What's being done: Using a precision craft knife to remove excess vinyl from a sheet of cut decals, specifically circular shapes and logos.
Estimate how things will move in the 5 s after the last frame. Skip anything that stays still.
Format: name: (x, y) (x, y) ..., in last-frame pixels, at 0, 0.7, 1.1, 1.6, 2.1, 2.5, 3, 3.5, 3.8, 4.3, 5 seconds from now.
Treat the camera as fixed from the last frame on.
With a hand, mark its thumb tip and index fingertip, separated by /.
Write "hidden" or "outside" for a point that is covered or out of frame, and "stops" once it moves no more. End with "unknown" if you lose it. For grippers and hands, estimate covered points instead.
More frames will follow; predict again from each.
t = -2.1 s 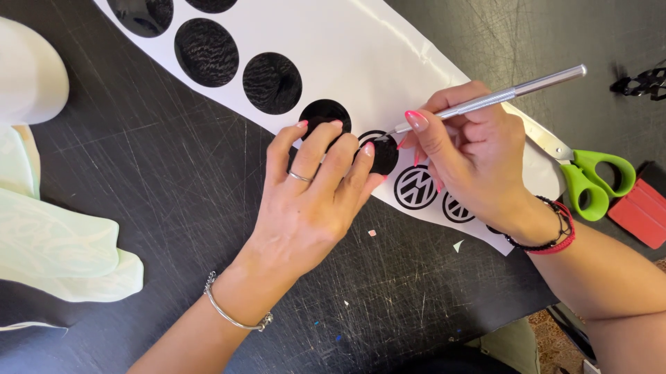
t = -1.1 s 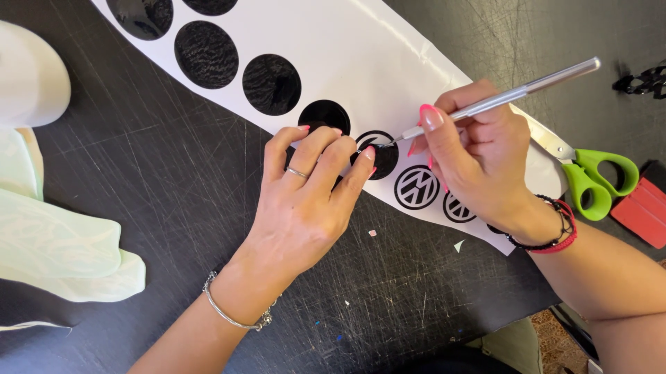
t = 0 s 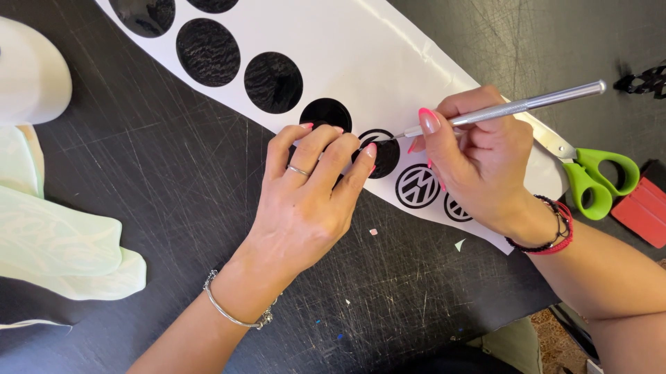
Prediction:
silver craft knife: (495, 111) (495, 102) (495, 102) (491, 96) (491, 94) (486, 101) (489, 101) (518, 171) (480, 185) stops
piece of excess black vinyl: (379, 156) (379, 156) (379, 156) (396, 159) (394, 155) (395, 153) (389, 155) (389, 157) stops
left hand: (363, 154)/(368, 155) (344, 146)/(362, 157) (345, 146)/(370, 140) (366, 140)/(380, 153) (373, 140)/(383, 148) (371, 137)/(383, 144) (360, 146)/(375, 158) (361, 141)/(379, 150) (352, 141)/(376, 152) (346, 140)/(375, 154) (343, 142)/(374, 154)
right hand: (428, 113)/(436, 128) (423, 110)/(436, 124) (425, 107)/(435, 126) (425, 105)/(435, 123) (426, 104)/(434, 121) (420, 111)/(429, 125) (419, 113)/(427, 128) (444, 161)/(459, 150) (431, 177)/(446, 172) (427, 171)/(436, 169) (425, 173)/(436, 171)

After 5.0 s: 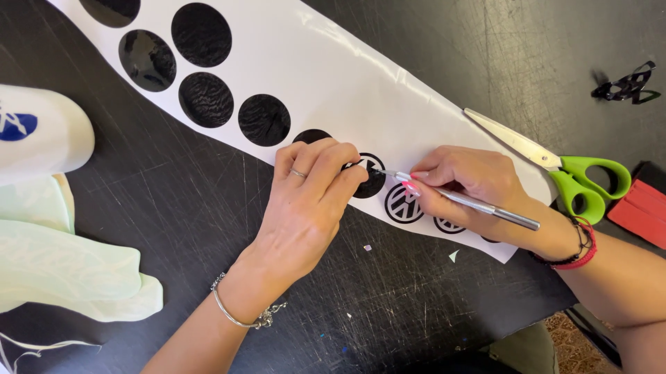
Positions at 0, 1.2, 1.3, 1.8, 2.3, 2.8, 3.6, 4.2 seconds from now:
silver craft knife: (460, 198) (466, 202) (464, 203) (462, 204) (462, 204) (452, 206) (453, 206) (447, 212)
left hand: (330, 169)/(359, 178) (323, 169)/(352, 186) (322, 169)/(355, 182) (357, 167)/(380, 158) (339, 174)/(357, 191) (348, 174)/(365, 183) (329, 176)/(353, 196) (331, 181)/(359, 192)

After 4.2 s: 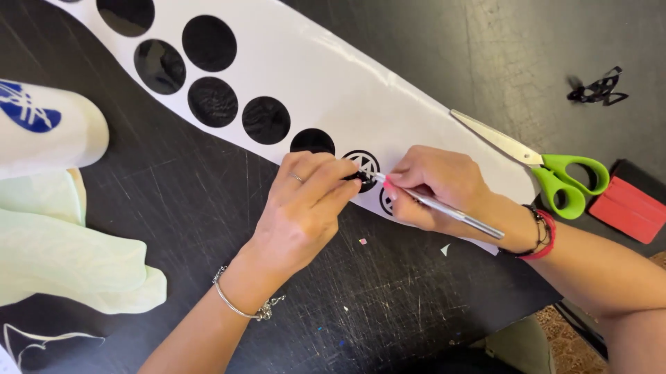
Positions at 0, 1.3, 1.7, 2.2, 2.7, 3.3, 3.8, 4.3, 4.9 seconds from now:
silver craft knife: (435, 205) (426, 202) (423, 184) (398, 153) (395, 153) (442, 195) (434, 213) (435, 209) (435, 207)
left hand: (327, 175)/(352, 185) (346, 176)/(359, 185) (355, 196)/(353, 198) (346, 200)/(331, 218) (325, 177)/(322, 193) (346, 178)/(336, 183) (340, 177)/(335, 181) (330, 176)/(336, 175) (329, 175)/(335, 177)
right hand: (392, 183)/(416, 193) (384, 178)/(394, 188) (384, 165)/(375, 162) (353, 165)/(385, 139) (353, 165)/(381, 140) (405, 189)/(395, 175) (399, 195)/(398, 204) (392, 195)/(396, 203) (386, 196)/(395, 202)

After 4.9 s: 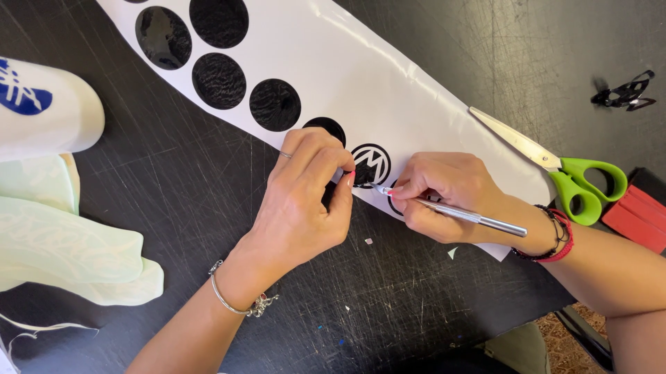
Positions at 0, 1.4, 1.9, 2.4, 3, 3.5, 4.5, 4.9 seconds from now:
silver craft knife: (450, 210) (448, 209) (449, 204) (442, 206) (444, 205) (444, 207) (440, 209) (474, 178)
piece of excess black vinyl: (363, 175) (365, 174) (360, 174) (360, 178) (359, 178) (345, 168) (330, 172) (326, 157)
left hand: (340, 171)/(348, 174) (336, 173)/(355, 177) (325, 169)/(352, 174) (331, 169)/(353, 175) (331, 169)/(352, 174) (326, 163)/(338, 154) (317, 177)/(334, 149) (311, 164)/(337, 139)
right hand: (398, 195)/(408, 202) (397, 194)/(401, 202) (398, 190)/(402, 196) (389, 196)/(395, 201) (391, 198)/(394, 201) (392, 193)/(398, 200) (397, 187)/(398, 199) (424, 168)/(426, 163)

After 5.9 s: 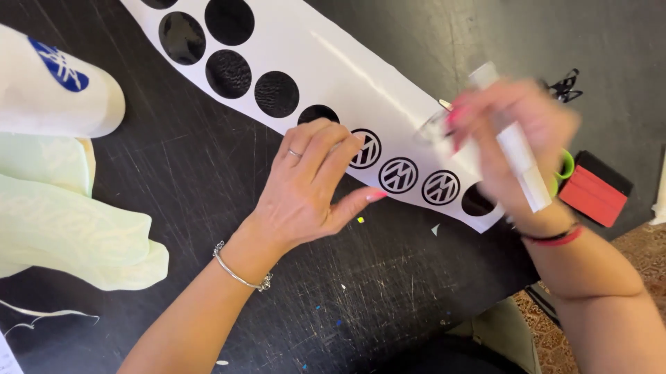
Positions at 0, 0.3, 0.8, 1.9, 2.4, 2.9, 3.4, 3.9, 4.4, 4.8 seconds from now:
silver craft knife: (515, 151) (610, 103) (539, 149) outside outside (653, 93) (500, 178) (492, 87) (479, 66) (467, 67)
white sheet of round black decals: (319, 78) (319, 78) (317, 74) (367, 137) (357, 134) (360, 145) (388, 128) (344, 116) (339, 108) (339, 108)
green-handled scissors: (562, 164) (562, 164) (517, 162) outside (660, 81) (652, 91) (652, 91) (652, 91) (652, 91) hidden
left hand: (382, 189)/(359, 141) (344, 150)/(307, 87) (345, 153)/(308, 87) (404, 206)/(384, 180) (401, 196)/(382, 171) (154, 99)/(187, 87) (96, 12)/outside (384, 185)/(379, 125) (411, 165)/(395, 107) (409, 161)/(389, 104)
right hand: (471, 105)/(468, 111) (614, 74)/(603, 58) (498, 145)/(523, 112) outside (658, 38)/outside outside/(658, 59) (476, 178)/(489, 143) (473, 94)/(469, 85) (454, 70)/(451, 89) (439, 77)/(445, 94)

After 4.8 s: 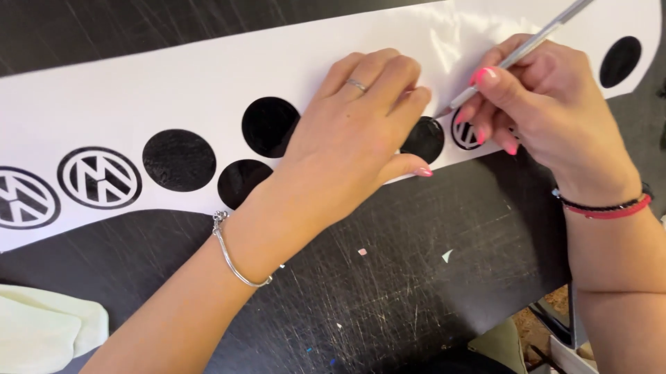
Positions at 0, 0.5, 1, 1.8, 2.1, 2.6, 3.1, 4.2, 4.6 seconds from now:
silver craft knife: (517, 54) (515, 62) (526, 77) (535, 155) (542, 160) (539, 160) (530, 161) (529, 157) (525, 157)
left hand: (426, 176)/(410, 104) (425, 175)/(405, 106) (426, 176)/(410, 93) (416, 132)/(397, 135) (427, 121)/(397, 135) (427, 129)/(402, 132) (428, 136)/(421, 119) (434, 130)/(413, 128) (426, 135)/(412, 116)
right hand: (476, 64)/(480, 88) (480, 68)/(486, 87) (514, 69)/(510, 95) (491, 140)/(499, 142) (483, 143)/(496, 141) (483, 143)/(495, 142) (478, 144)/(494, 147) (478, 139)/(485, 140) (476, 139)/(477, 141)

